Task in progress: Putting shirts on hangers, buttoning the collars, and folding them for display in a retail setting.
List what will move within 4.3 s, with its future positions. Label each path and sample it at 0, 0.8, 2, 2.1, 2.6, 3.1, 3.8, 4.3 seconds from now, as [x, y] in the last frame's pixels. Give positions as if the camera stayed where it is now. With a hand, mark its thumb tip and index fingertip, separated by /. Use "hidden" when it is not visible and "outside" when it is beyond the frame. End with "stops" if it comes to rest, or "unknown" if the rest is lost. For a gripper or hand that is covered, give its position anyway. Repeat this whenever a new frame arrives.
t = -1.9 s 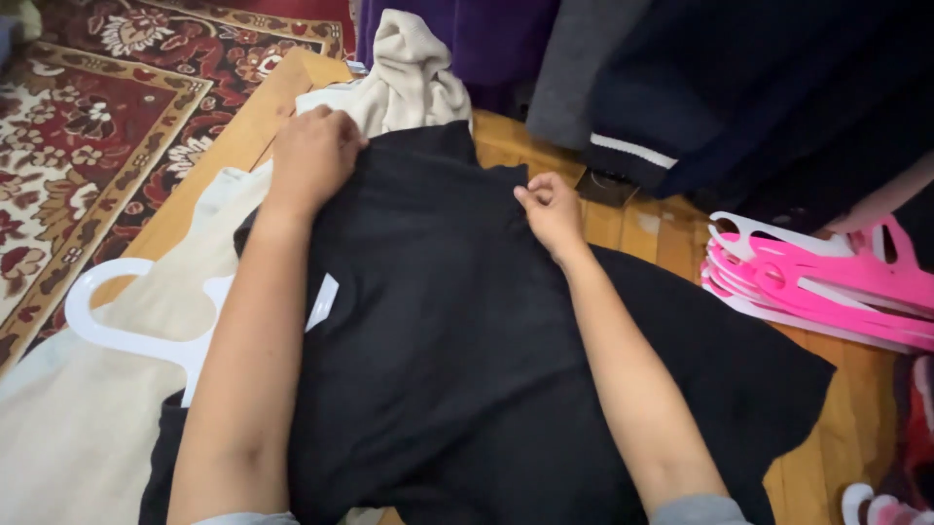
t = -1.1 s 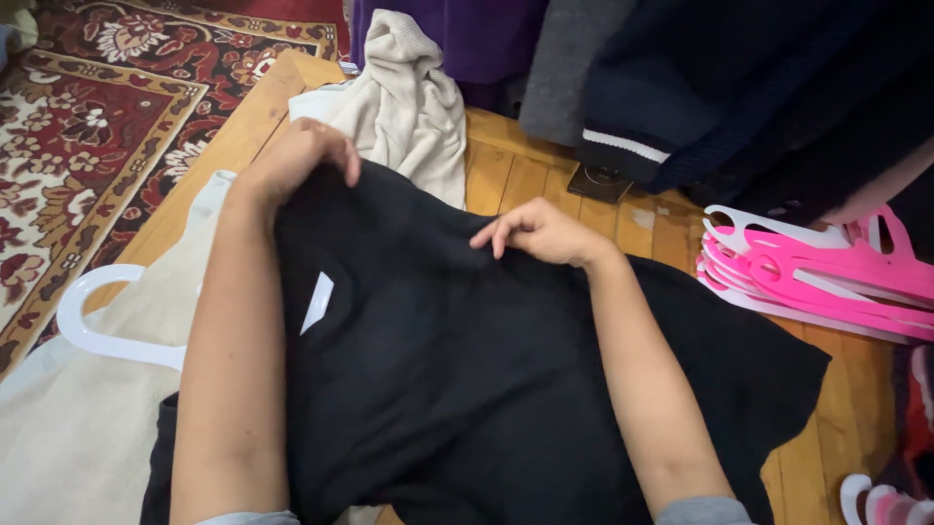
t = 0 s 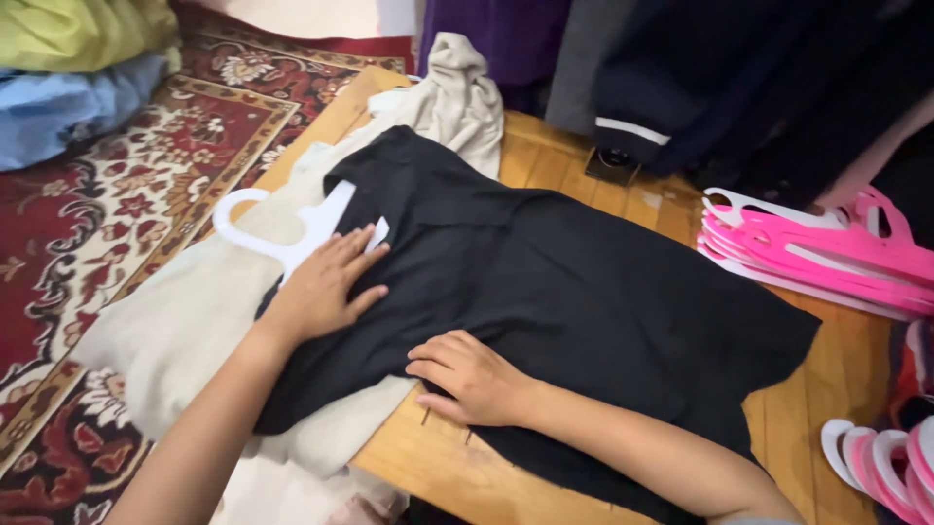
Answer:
left hand: [382, 294]/[387, 246] [386, 398]/[370, 369] [340, 350]/[346, 390] [366, 398]/[359, 371] [343, 409]/[347, 374] [321, 375]/[329, 367] [519, 371]/[536, 348] [743, 458]/[769, 433]
right hand: [413, 400]/[409, 368] [411, 415]/[413, 373] [458, 318]/[465, 337] [460, 309]/[465, 329] [459, 332]/[445, 328] [457, 353]/[480, 371] [617, 328]/[616, 321] [756, 324]/[787, 314]

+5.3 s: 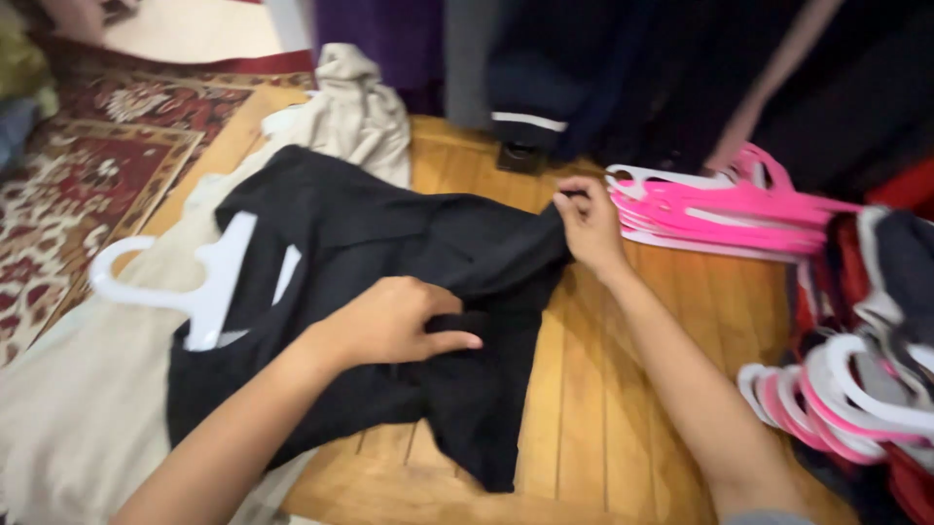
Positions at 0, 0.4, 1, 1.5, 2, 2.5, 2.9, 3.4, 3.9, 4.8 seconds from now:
black T-shirt on white hanger: [394, 284] [308, 318] [294, 310] [308, 315] [316, 317] [379, 310] [615, 281] outside outside outside
left hand: [469, 346]/[441, 331] [215, 309]/[191, 320] [210, 295]/[157, 272] [129, 271]/[98, 256] [122, 255]/[126, 280] [116, 234]/[149, 247] [347, 170]/[366, 177] [691, 155]/[707, 152] [813, 267]/[808, 265] [868, 374]/[824, 327]
right hand: [559, 197]/[564, 181] [316, 195]/[310, 179] [302, 254]/[297, 220] [419, 309]/[452, 294] [433, 263]/[427, 283] [490, 216]/[482, 212] [758, 162]/[749, 146] outside outside outside

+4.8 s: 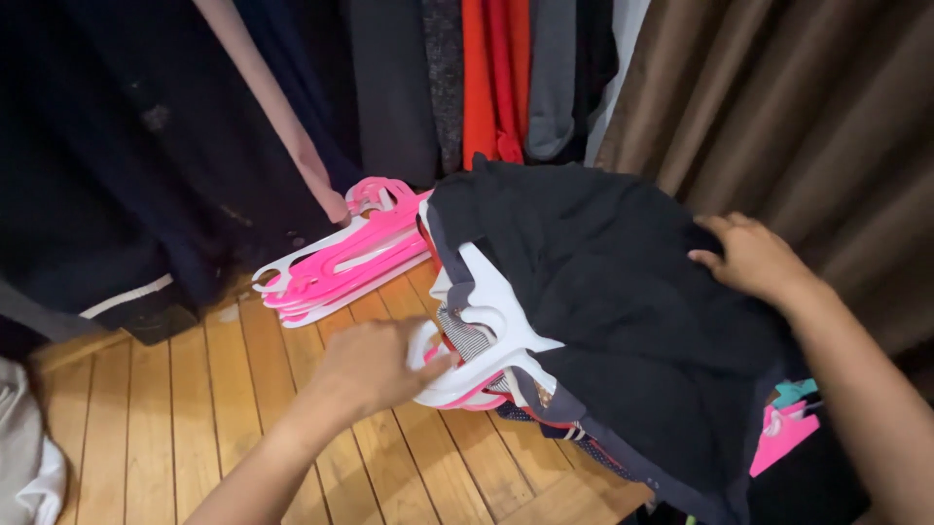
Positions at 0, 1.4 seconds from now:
left hand: [448, 359]/[420, 331] [570, 147]/[569, 76]
right hand: [700, 257]/[704, 219] [783, 236]/[862, 201]

